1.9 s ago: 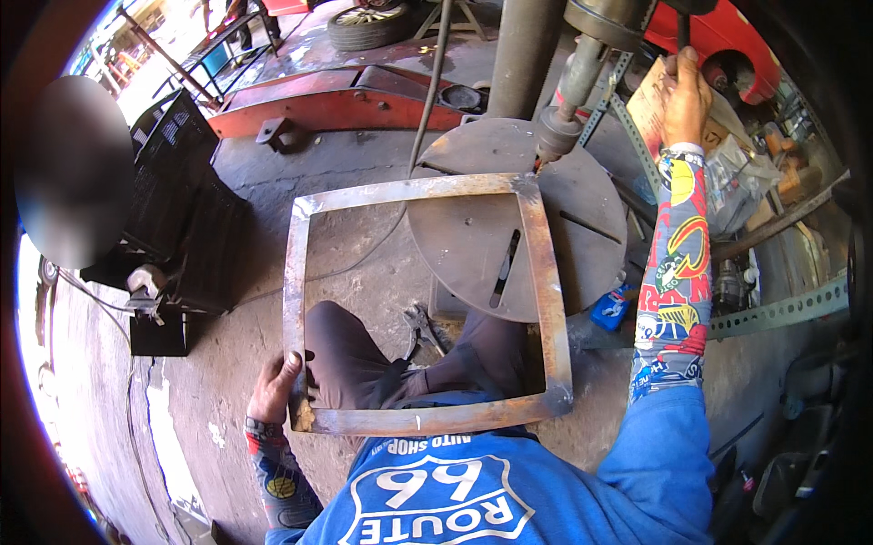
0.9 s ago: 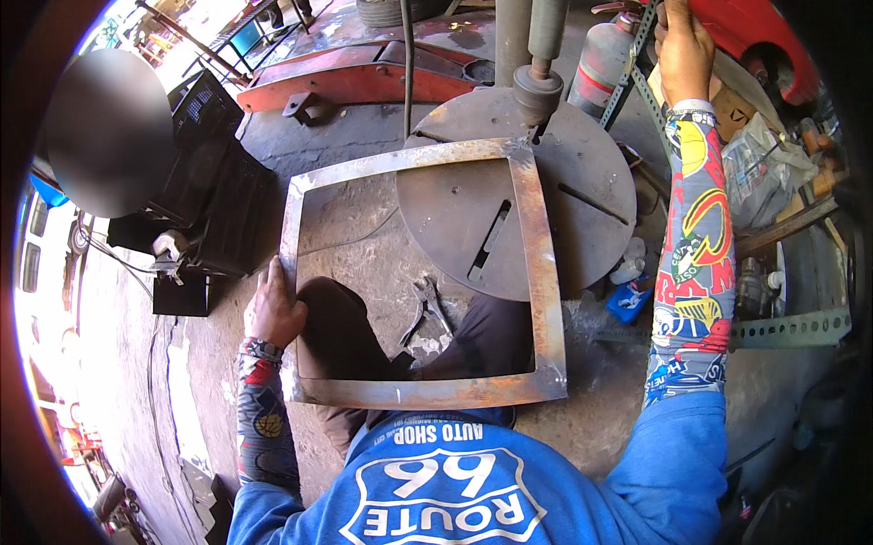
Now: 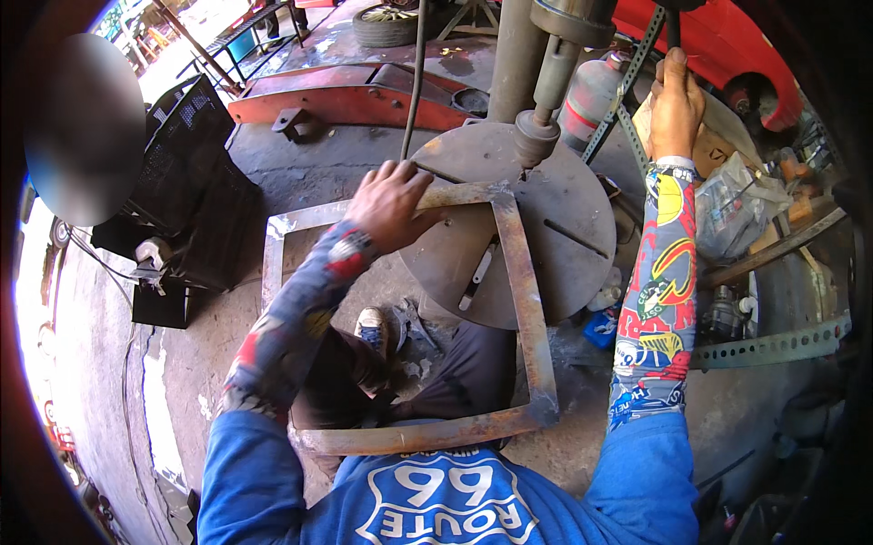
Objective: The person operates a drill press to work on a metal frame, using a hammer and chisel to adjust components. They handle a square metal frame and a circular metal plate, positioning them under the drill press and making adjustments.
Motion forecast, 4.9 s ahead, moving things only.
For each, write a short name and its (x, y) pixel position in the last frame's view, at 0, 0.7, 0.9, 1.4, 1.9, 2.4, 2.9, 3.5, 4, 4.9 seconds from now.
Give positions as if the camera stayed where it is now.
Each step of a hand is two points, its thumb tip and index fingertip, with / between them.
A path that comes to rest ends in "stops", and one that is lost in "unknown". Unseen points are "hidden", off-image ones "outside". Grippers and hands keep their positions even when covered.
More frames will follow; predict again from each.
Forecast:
drill press feed handle: (674, 30) (715, 1) outside (743, 22) (772, 45) (788, 101) (774, 64) (761, 76) (765, 74) (758, 77)
left hand: (436, 216)/(421, 181) (466, 220)/(443, 191) (467, 219)/(444, 192) (470, 212)/(446, 193) (468, 213)/(448, 189) stops
right hand: (677, 50)/(654, 67) (686, 57)/(657, 80) (742, 27)/(710, 6) unknown

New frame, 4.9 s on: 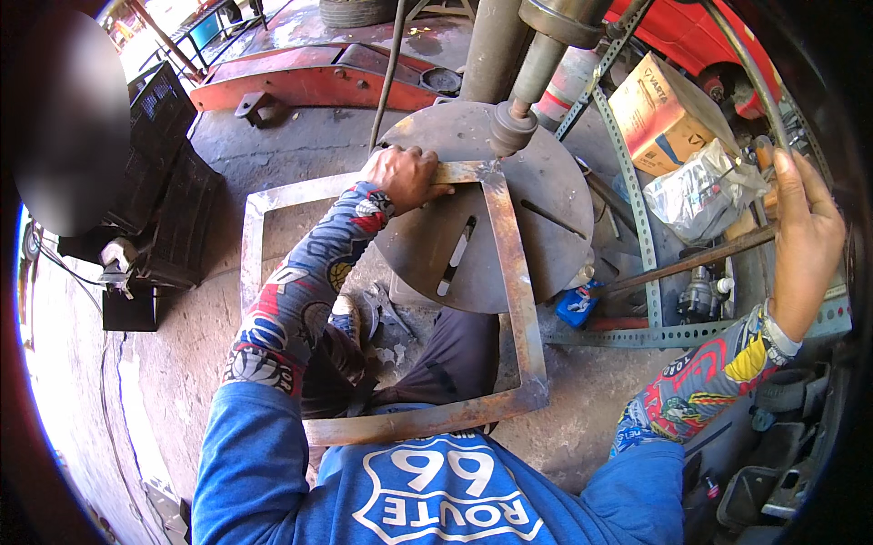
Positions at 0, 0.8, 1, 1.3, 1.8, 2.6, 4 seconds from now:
drill press feed handle: (752, 74) (746, 74) (744, 75) (741, 74) (744, 85) (745, 93) (753, 97)
right hand: (780, 156)/(780, 151) (771, 157)/(776, 156) (768, 159)/(778, 159) (765, 160)/(773, 159) (759, 157)/(769, 157) (753, 155)/(767, 158) (763, 185)/(776, 176)

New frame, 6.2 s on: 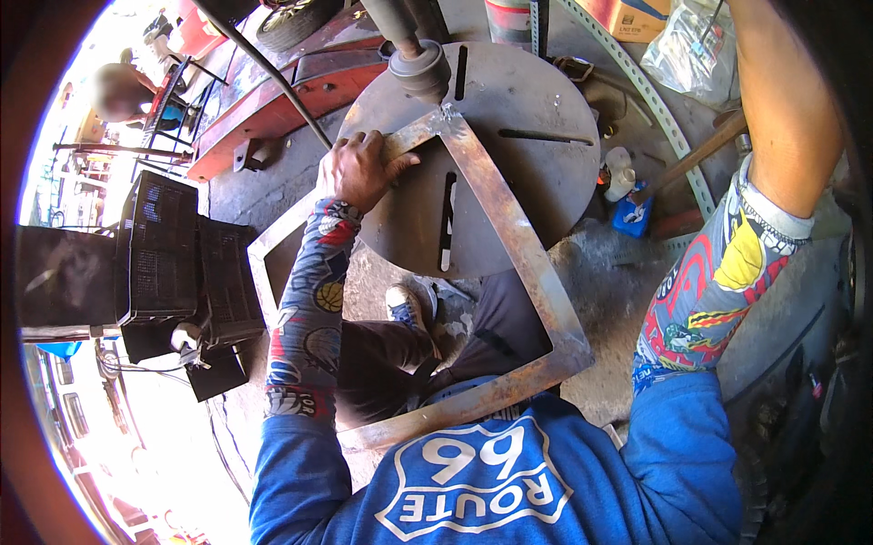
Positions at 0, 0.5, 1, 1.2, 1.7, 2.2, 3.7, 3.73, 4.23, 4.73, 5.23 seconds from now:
left hand: (414, 159)/(375, 149) (416, 158)/(377, 149) (419, 160)/(380, 148) (419, 161)/(378, 149) (426, 161)/(388, 144) (426, 161)/(388, 146) (393, 160)/(387, 150) (393, 160)/(386, 150) (388, 154)/(383, 145) stops

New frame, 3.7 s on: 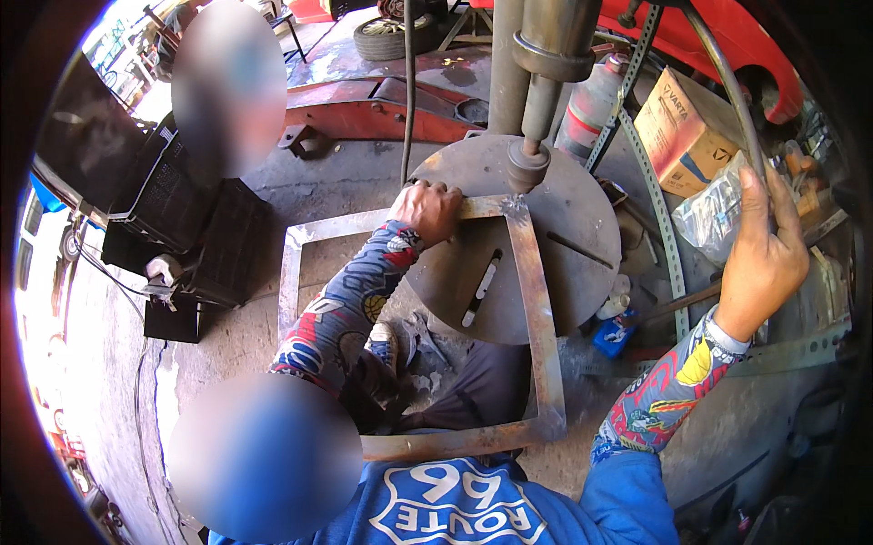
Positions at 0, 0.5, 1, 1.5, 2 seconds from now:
drill press feed handle: hidden (735, 89) (714, 90) (706, 91) (718, 88)

